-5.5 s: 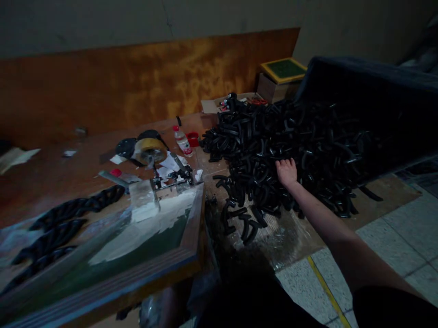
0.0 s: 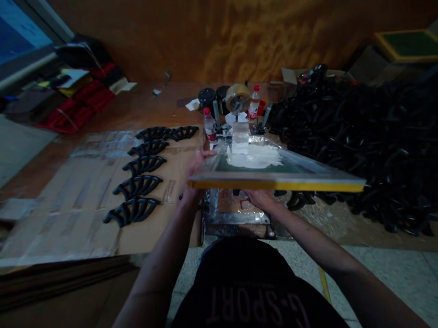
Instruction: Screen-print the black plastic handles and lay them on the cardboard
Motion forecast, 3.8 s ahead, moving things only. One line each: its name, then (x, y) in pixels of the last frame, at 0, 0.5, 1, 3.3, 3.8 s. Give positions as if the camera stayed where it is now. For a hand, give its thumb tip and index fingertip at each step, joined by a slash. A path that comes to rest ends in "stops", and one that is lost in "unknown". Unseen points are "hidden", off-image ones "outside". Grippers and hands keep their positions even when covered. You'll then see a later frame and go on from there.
aluminium screen-printing frame: (264, 167) (248, 189) (248, 189) (255, 186) (248, 188)
small ink squeegee: (240, 138) (238, 162) (238, 185) (241, 150) (240, 188)
black plastic handle: (240, 192) hidden hidden (181, 204) (181, 204)
left hand: (199, 153)/(215, 157) (220, 194)/(216, 185) (220, 194)/(217, 185) (208, 177)/(217, 178) (220, 195)/(217, 186)
right hand: (249, 192)/(244, 187) (240, 168)/(238, 159) (248, 190)/(243, 192) (274, 173)/(270, 175) (247, 190)/(243, 190)

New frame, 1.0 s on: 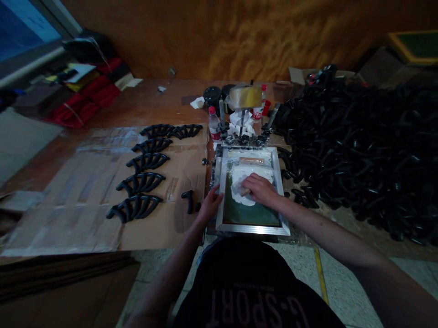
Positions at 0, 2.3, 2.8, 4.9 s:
aluminium screen-printing frame: (251, 190) (259, 188) (251, 189) (251, 154)
small ink squeegee: (243, 187) (246, 152) (245, 190) (245, 137)
left hand: (223, 195)/(220, 185) (213, 178)/(221, 179) (223, 195)/(220, 186) (184, 205)/(181, 221)
right hand: (252, 192)/(246, 194) (279, 176)/(275, 177) (251, 192)/(246, 192) (285, 180)/(288, 175)

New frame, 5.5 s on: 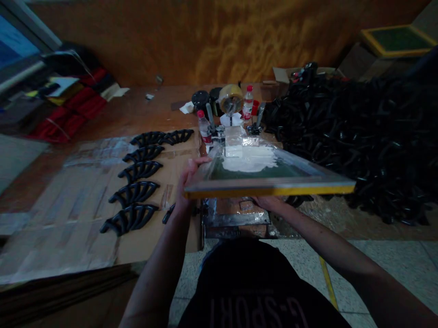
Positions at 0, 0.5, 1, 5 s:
aluminium screen-printing frame: (260, 170) (246, 189) (248, 189) (258, 149)
small ink squeegee: (233, 140) (231, 168) (236, 193) (235, 132)
black plastic handle: (246, 200) hidden hidden (157, 228)
left hand: (192, 163)/(210, 163) (218, 199)/(214, 190) (218, 199)/(215, 191) (189, 152)/(206, 150)
right hand: (253, 192)/(248, 185) (235, 173)/(233, 167) (245, 196)/(240, 198) (256, 181)/(258, 179)

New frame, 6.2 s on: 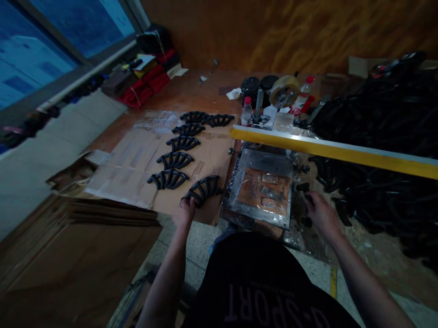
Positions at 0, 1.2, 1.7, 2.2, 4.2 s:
small ink squeegee: (283, 124) (283, 124) (283, 124) (283, 124) (272, 157)
bunch of black plastic handles: (204, 190) (169, 178) (164, 176) (176, 151) (217, 131)
black plastic handle: (306, 192) (267, 185) (267, 185) (267, 185) hidden
left hand: (196, 197)/(193, 200) (149, 196)/(171, 178) (144, 195)/(168, 175) (159, 165)/(177, 153) unknown
right hand: (306, 201)/(302, 194) (184, 214)/(172, 201) (183, 208)/(169, 200) (188, 183)/(180, 176) (280, 161)/(283, 145)

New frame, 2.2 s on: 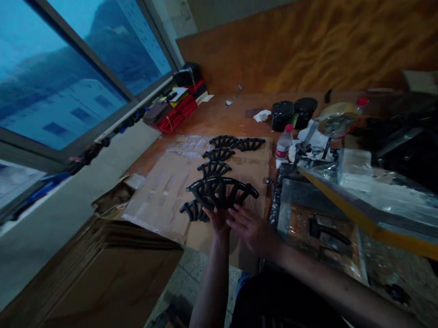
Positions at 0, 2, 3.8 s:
aluminium screen-printing frame: (383, 200) hidden outside
small ink squeegee: (356, 169) (342, 203) (352, 167)
bunch of black plastic handles: (222, 191) (253, 160) (253, 160)
black plastic handle: (328, 232) hidden (317, 240)
right hand: (237, 230)/(226, 221) (352, 207)/(355, 188) (328, 247)/(328, 245)

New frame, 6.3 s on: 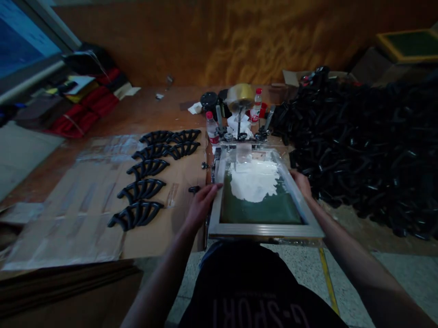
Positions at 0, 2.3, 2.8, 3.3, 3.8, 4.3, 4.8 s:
aluminium screen-printing frame: (259, 191) (273, 155) (273, 155) (273, 155) (273, 155) (273, 155) (258, 190)
black plastic handle: hidden (193, 194) (188, 192) (175, 193) (183, 198) (178, 196) (180, 199)
black plastic handle: hidden (284, 177) (278, 179) (270, 182) (243, 192) (236, 195) hidden
left hand: (217, 187)/(221, 183) (191, 193)/(193, 196) (209, 184)/(203, 186) (182, 196)/(175, 198) (189, 202)/(186, 201) (191, 186)/(192, 183) (205, 180)/(217, 181)
right hand: (280, 171)/(275, 169) (285, 177)/(284, 173) unknown

